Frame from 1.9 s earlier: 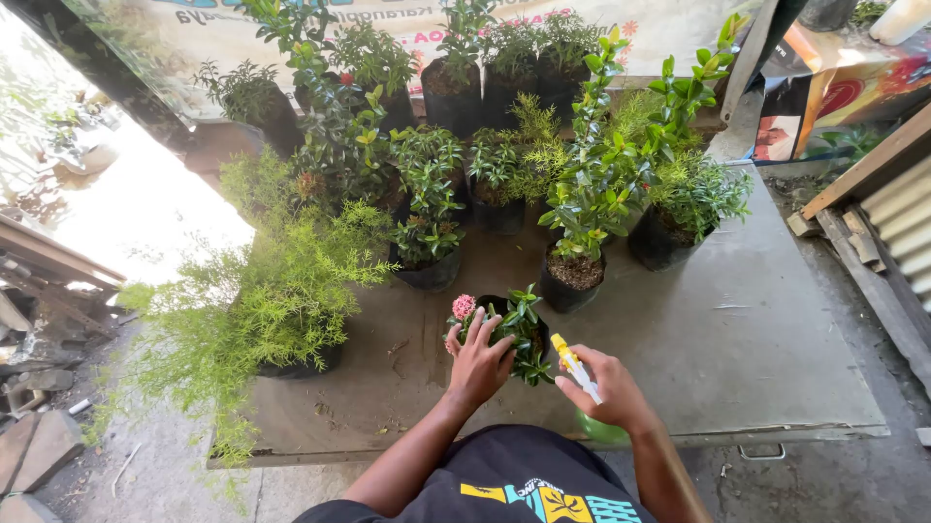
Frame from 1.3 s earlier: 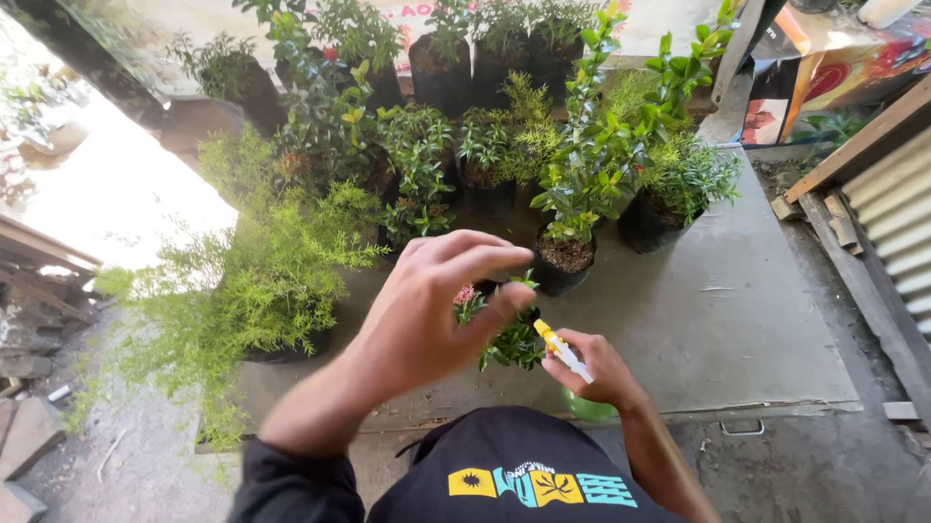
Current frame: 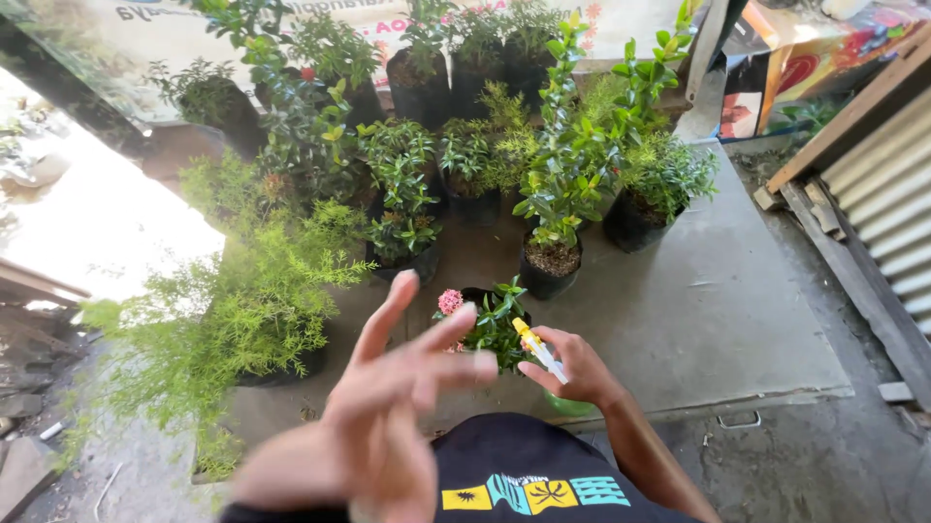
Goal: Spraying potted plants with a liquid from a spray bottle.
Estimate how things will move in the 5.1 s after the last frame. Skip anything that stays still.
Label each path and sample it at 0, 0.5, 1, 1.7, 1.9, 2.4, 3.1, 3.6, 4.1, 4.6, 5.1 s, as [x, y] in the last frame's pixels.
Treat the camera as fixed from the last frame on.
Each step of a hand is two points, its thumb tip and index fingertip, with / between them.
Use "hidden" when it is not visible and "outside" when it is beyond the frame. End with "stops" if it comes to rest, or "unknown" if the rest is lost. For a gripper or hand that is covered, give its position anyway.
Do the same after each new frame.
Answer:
left hand: [418, 345]/[422, 290] [511, 353]/[504, 316] [505, 358]/[497, 325] [501, 336]/[479, 316] [507, 338]/[482, 300] [501, 343]/[484, 299] [497, 348]/[489, 311] [500, 356]/[492, 314] [515, 350]/[485, 304] [509, 351]/[486, 319] [504, 376]/[482, 317]
right hand: [522, 368]/[525, 341] [539, 366]/[547, 357] [532, 366]/[538, 358] [527, 361]/[534, 345] [522, 368]/[529, 352] [526, 363]/[531, 352] [528, 379]/[537, 365] [529, 366]/[535, 359] [530, 364]/[538, 348] [526, 371]/[532, 359] [535, 364]/[544, 362]

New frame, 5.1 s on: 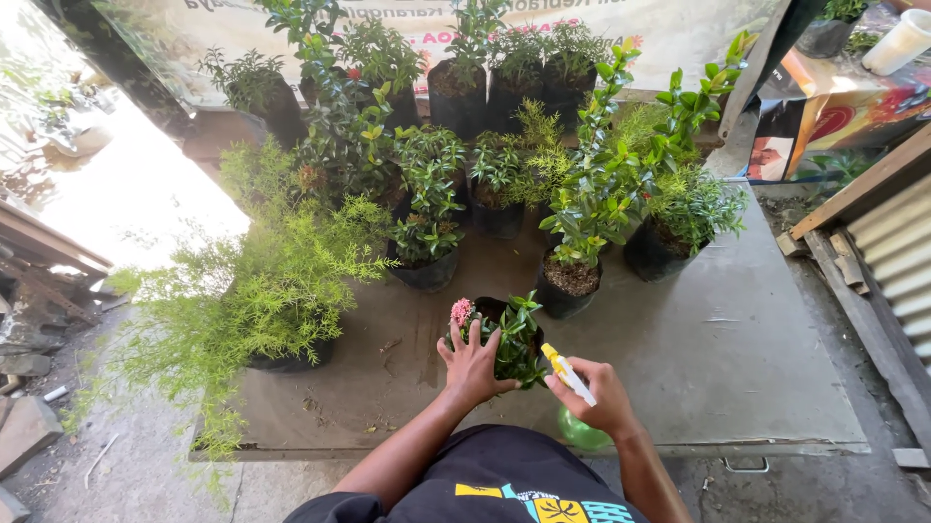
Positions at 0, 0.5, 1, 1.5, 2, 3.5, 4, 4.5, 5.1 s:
left hand: [513, 389]/[498, 328] [519, 369]/[498, 330] [512, 353]/[498, 320] [503, 351]/[473, 323] [450, 350]/[452, 350] [473, 339]/[464, 341] [482, 336]/[460, 331] [453, 342]/[449, 329] [448, 334]/[443, 331]
right hand: [549, 380]/[557, 379] [544, 384]/[555, 386] [538, 391]/[545, 384] [535, 393]/[538, 372] [534, 390]/[538, 366] [542, 391]/[544, 372] [541, 389]/[545, 364] stops

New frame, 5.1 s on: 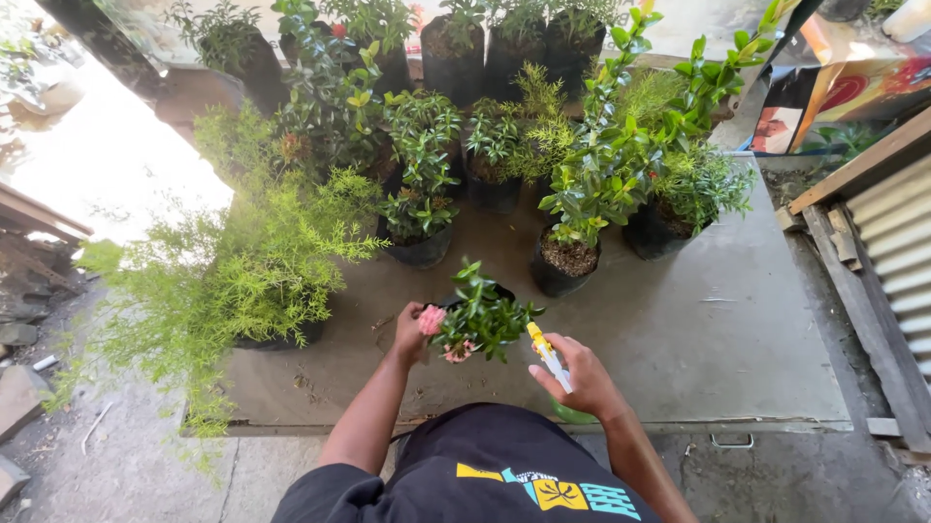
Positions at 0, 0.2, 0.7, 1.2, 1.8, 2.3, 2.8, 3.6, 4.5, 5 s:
green spray bottle with yellow and white nozzle: [563, 378] [563, 378] [555, 386] [564, 382] [560, 376] [559, 374] [546, 381] [551, 373] [555, 372] [495, 352]
small pink-flowered plant in black polybag: [477, 317] [465, 306] [459, 296] [460, 297] [458, 304] [453, 302] [451, 301] [460, 299] [459, 299] [451, 304]
left hand: [437, 311]/[432, 307] [425, 330]/[423, 329] [446, 329]/[434, 319] [495, 332]/[493, 316] [497, 299]/[497, 287] [472, 285]/[470, 272] [459, 278]/[455, 267] [500, 312]/[478, 280] [491, 338]/[484, 309] [512, 377]/[500, 325]
right hand: [532, 370]/[536, 342] [533, 371]/[539, 342] [523, 380]/[528, 372] [532, 374]/[534, 361] [529, 368]/[531, 348] [528, 365]/[531, 344] [515, 372]/[520, 366] [522, 367]/[523, 342] [526, 361]/[529, 345] [462, 370]/[497, 309]

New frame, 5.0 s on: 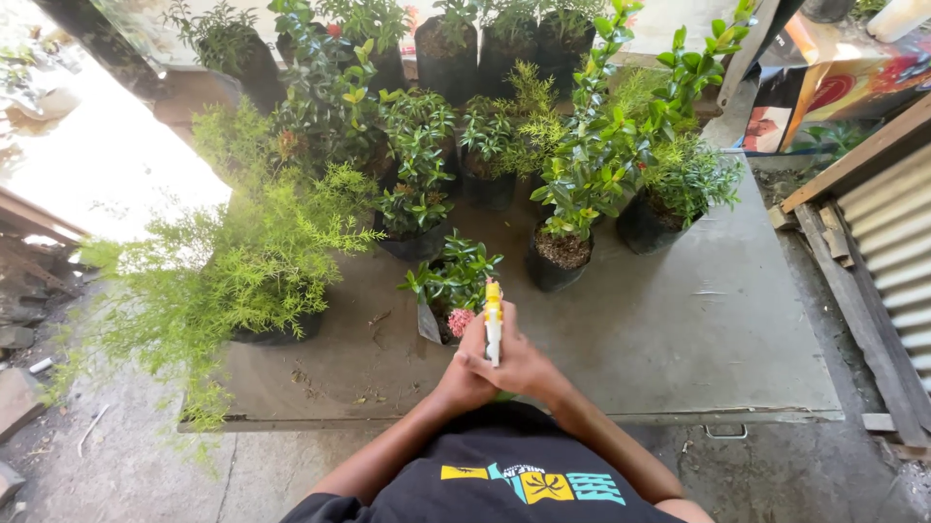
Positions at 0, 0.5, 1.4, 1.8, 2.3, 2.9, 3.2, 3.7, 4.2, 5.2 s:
green spray bottle with yellow and white nozzle: [496, 341] [419, 358] [401, 370] [395, 357] [406, 358] [407, 373] [419, 374] [422, 365] [407, 358] [399, 367]
left hand: [513, 366]/[501, 315] [439, 344]/[427, 330] [431, 356]/[413, 353] [422, 342]/[402, 340] [433, 342]/[418, 341] [440, 354]/[425, 355] [451, 361]/[435, 358] [450, 358]/[432, 351] [430, 344]/[412, 342] [424, 354]/[408, 344]
right hand: [464, 360]/[497, 300] [448, 276]/[457, 252] [447, 297]/[454, 268] [460, 297]/[467, 270] [460, 298]/[468, 273] [462, 298]/[471, 272] [459, 299]/[467, 274] [459, 301]/[467, 275] [461, 302]/[474, 278] [463, 323]/[452, 284]

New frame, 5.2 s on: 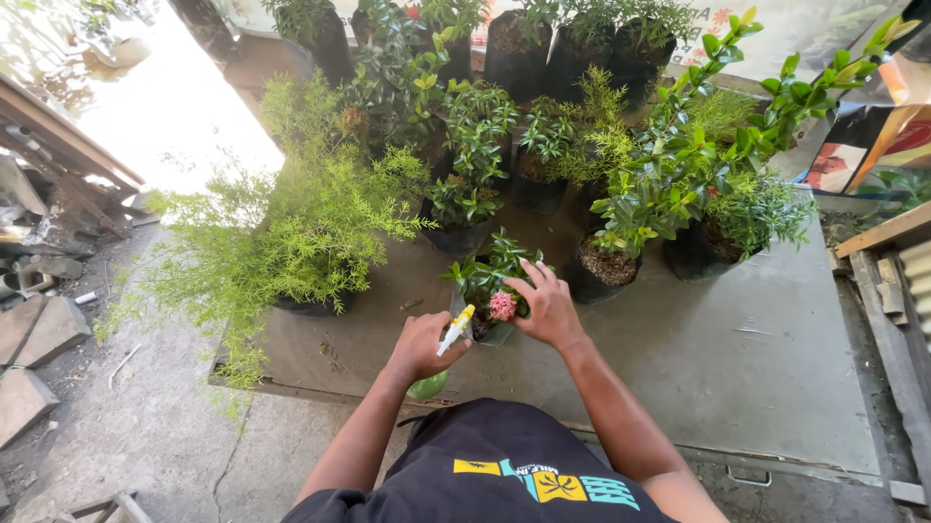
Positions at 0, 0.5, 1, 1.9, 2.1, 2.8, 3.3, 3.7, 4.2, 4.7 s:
green spray bottle with yellow and white nozzle: [439, 354] [445, 362] [447, 357] [438, 337] [451, 337] [443, 339] [425, 340] [438, 340] [420, 335] [439, 342]
left hand: [466, 346]/[451, 333] [473, 353]/[455, 345] [472, 348]/[456, 341] [466, 324]/[445, 317] [477, 324]/[455, 322] [474, 323]/[450, 323] [457, 322]/[428, 319] [473, 326]/[443, 323] [456, 320]/[426, 317] [471, 332]/[445, 327]
right hand: [507, 320]/[503, 280] [500, 289]/[519, 267] [497, 310]/[510, 264] [498, 282]/[509, 258] [503, 287]/[518, 262] [493, 290]/[506, 262] [468, 291]/[464, 261] [488, 281]/[492, 278] [468, 307]/[456, 279] [491, 286]/[504, 250]

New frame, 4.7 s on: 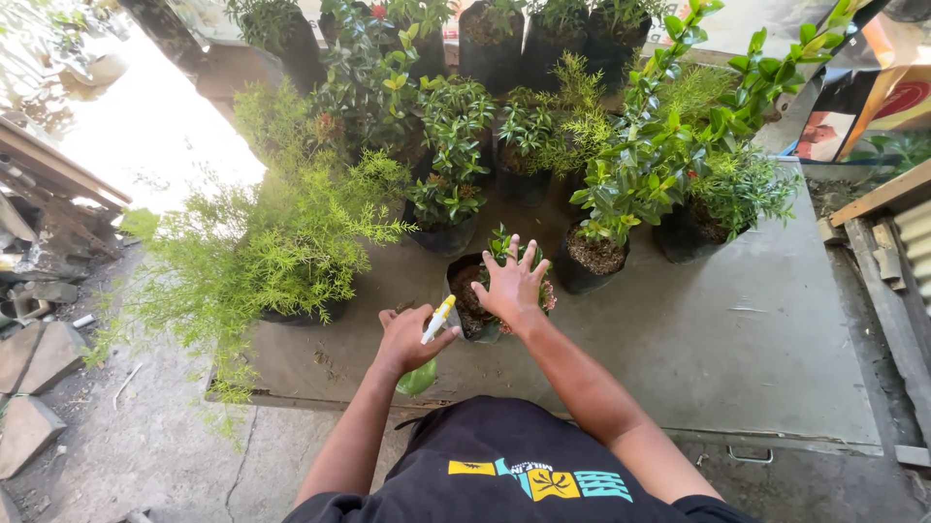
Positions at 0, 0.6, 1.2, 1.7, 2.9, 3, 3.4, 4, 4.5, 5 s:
green spray bottle with yellow and white nozzle: [426, 347] [430, 342] [432, 335] [430, 335] [429, 349] [430, 339] [431, 326] [432, 341] [440, 344] [446, 364]
small pink-flowered plant in black polybag: [490, 291] [488, 290] [479, 296] [474, 299] [474, 295] [475, 296] [474, 299] [472, 300] [471, 297] [473, 306]
left hand: [458, 335]/[432, 332] [460, 330]/[434, 329] [460, 320]/[439, 320] [465, 319]/[437, 319] [461, 329]/[438, 329] [460, 322]/[438, 322] [464, 307]/[437, 312] [468, 321]/[444, 323] [473, 323]/[449, 327] [475, 343]/[453, 347]
right hand: [476, 287]/[487, 250] [471, 282]/[482, 245] [478, 279]/[488, 260] [461, 313]/[466, 274] [496, 247]/[476, 264] [481, 257]/[469, 262] [458, 304]/[457, 277] [457, 306]/[462, 267] [463, 305]/[464, 270] [468, 314]/[469, 287]

